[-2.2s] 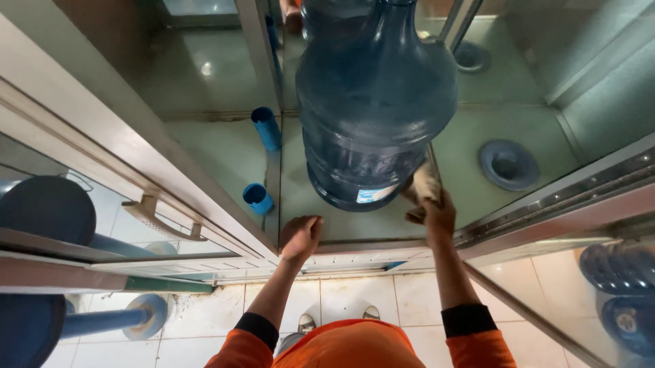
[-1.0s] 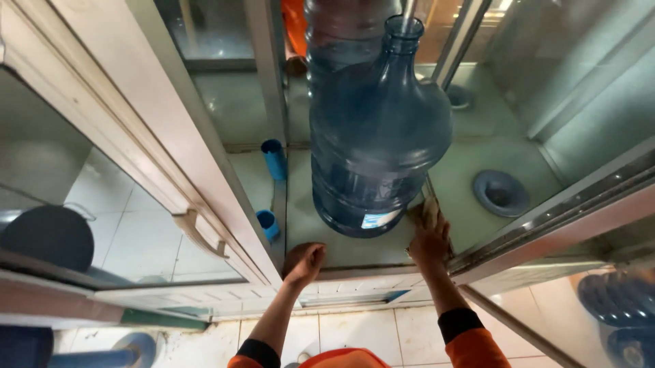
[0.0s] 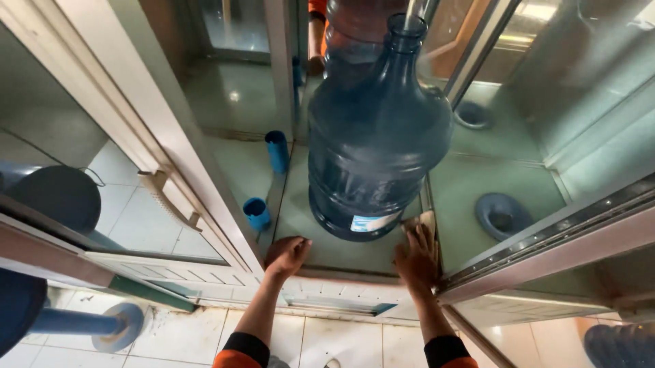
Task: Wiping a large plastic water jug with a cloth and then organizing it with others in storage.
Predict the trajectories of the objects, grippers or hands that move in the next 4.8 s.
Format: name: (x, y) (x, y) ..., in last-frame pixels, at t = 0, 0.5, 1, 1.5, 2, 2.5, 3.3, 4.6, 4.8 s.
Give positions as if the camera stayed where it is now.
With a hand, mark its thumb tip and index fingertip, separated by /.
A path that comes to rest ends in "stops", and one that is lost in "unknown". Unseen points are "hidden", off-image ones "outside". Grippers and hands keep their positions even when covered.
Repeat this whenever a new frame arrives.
beige cloth: (423, 229) (422, 234) (419, 232) (388, 275) (369, 274) (365, 277) (421, 242) (417, 236) (417, 236)
left hand: (312, 247)/(305, 246) (310, 248)/(306, 253) (312, 251)/(309, 251) (368, 260)/(361, 241) (358, 264)/(359, 245) (350, 257)/(345, 251) (316, 245)/(316, 242) (319, 254)/(307, 227) (319, 254)/(306, 228)
right hand: (397, 247)/(406, 233) (400, 248)/(409, 234) (412, 238)/(416, 237) (411, 252)/(409, 244) (383, 282)/(397, 251) (378, 275)/(386, 257) (391, 242)/(410, 228) (397, 248)/(409, 231) (396, 250)/(407, 233)

